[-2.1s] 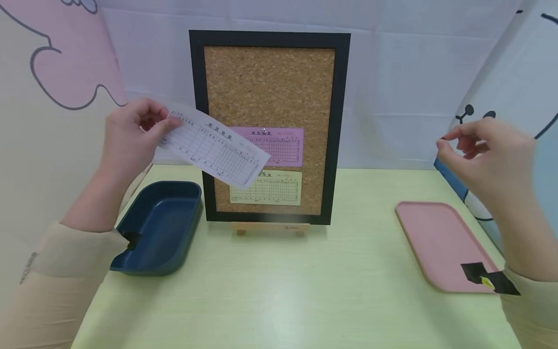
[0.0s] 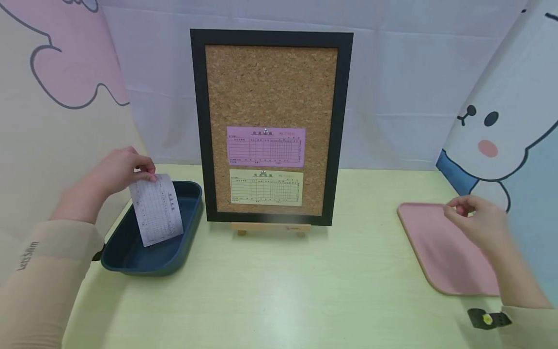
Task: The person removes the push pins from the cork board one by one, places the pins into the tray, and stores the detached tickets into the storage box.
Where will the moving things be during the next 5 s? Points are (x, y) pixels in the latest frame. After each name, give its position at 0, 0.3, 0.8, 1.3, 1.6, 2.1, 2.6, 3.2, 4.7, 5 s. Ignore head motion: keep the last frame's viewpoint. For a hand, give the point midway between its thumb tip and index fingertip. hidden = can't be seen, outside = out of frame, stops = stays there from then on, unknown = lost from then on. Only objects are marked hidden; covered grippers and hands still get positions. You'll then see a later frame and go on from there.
white paper ticket: (157, 209) (160, 219) (164, 227) (166, 229) (168, 230) (165, 215) stops
silver push pin: (446, 207) (439, 216) (435, 230) (435, 234) stops
left hand: (152, 180) (157, 189) (164, 201) (169, 202) (172, 203) (176, 192) (177, 173) (178, 159) (219, 151) (225, 150)
right hand: (445, 208) (440, 216) (435, 230) (435, 234) (436, 235) (436, 231) (437, 211) (433, 192) (366, 180) (346, 179)

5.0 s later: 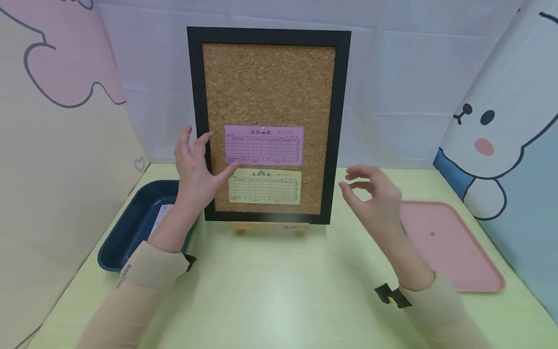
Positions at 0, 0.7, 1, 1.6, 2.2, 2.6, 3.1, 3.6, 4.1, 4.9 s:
left hand: (223, 149) (233, 144) (232, 141) (231, 143) (232, 146) stops
right hand: (344, 178) (306, 159) (291, 152) (271, 138) (266, 131) stops

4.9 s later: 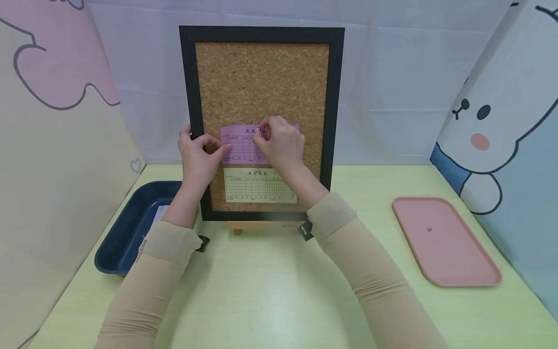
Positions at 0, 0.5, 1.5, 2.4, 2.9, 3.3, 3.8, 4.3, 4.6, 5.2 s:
pink paper ticket: (250, 146) (249, 145) (245, 143) (241, 144) (239, 148) (231, 154) (211, 163) (193, 174) (185, 179) (167, 196)
silver push pin: (259, 130) (259, 130) (285, 120) (327, 113) (357, 118) (385, 125) (414, 136) (436, 145) (442, 157) (439, 175)
left hand: (223, 147) (222, 147) (208, 147) (204, 149) (198, 150) (188, 149) (168, 149) (157, 155) (153, 156) (148, 165)
right hand: (258, 129) (258, 129) (287, 118) (332, 112) (360, 117) (391, 124) (420, 136) (442, 147) (446, 159) (442, 177)

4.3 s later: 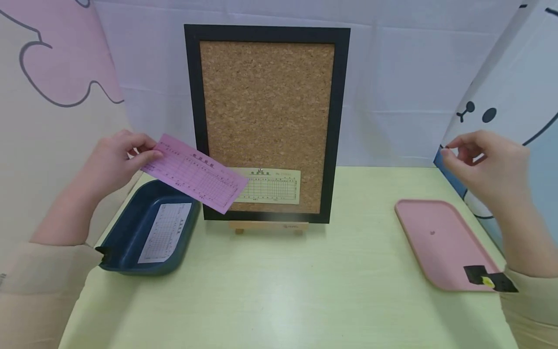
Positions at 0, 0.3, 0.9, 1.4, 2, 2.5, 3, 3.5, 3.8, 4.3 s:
pink paper ticket: (195, 174) (187, 178) (170, 195) (160, 203) (156, 224) (162, 232) stops
silver push pin: (443, 148) (448, 160) (444, 178) (440, 194) (427, 216) (420, 226) stops
left hand: (160, 154) (156, 155) (151, 164) (150, 172) (156, 191) (166, 203) (167, 203) (168, 199) (171, 191) (178, 178)
right hand: (448, 150) (452, 162) (448, 181) (440, 195) (428, 215) (421, 225) (420, 227) (422, 228) (428, 223) (430, 208)

